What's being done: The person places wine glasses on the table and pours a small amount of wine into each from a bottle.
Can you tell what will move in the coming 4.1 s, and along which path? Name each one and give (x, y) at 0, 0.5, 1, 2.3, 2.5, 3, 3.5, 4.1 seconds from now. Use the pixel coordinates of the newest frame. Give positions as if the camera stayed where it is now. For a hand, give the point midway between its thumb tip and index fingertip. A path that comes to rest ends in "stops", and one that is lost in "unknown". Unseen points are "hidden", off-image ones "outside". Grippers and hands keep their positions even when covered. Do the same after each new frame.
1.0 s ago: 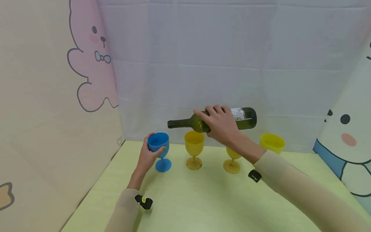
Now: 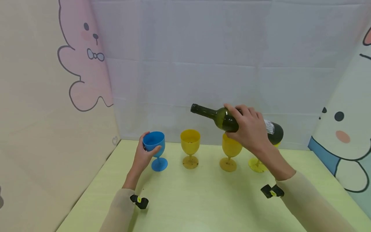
dark green wine bottle: (243, 124) (258, 130) (270, 135) (294, 147) (297, 146) stops
right hand: (225, 120) (242, 123) (261, 128) (294, 137) (298, 138) (300, 139) stops

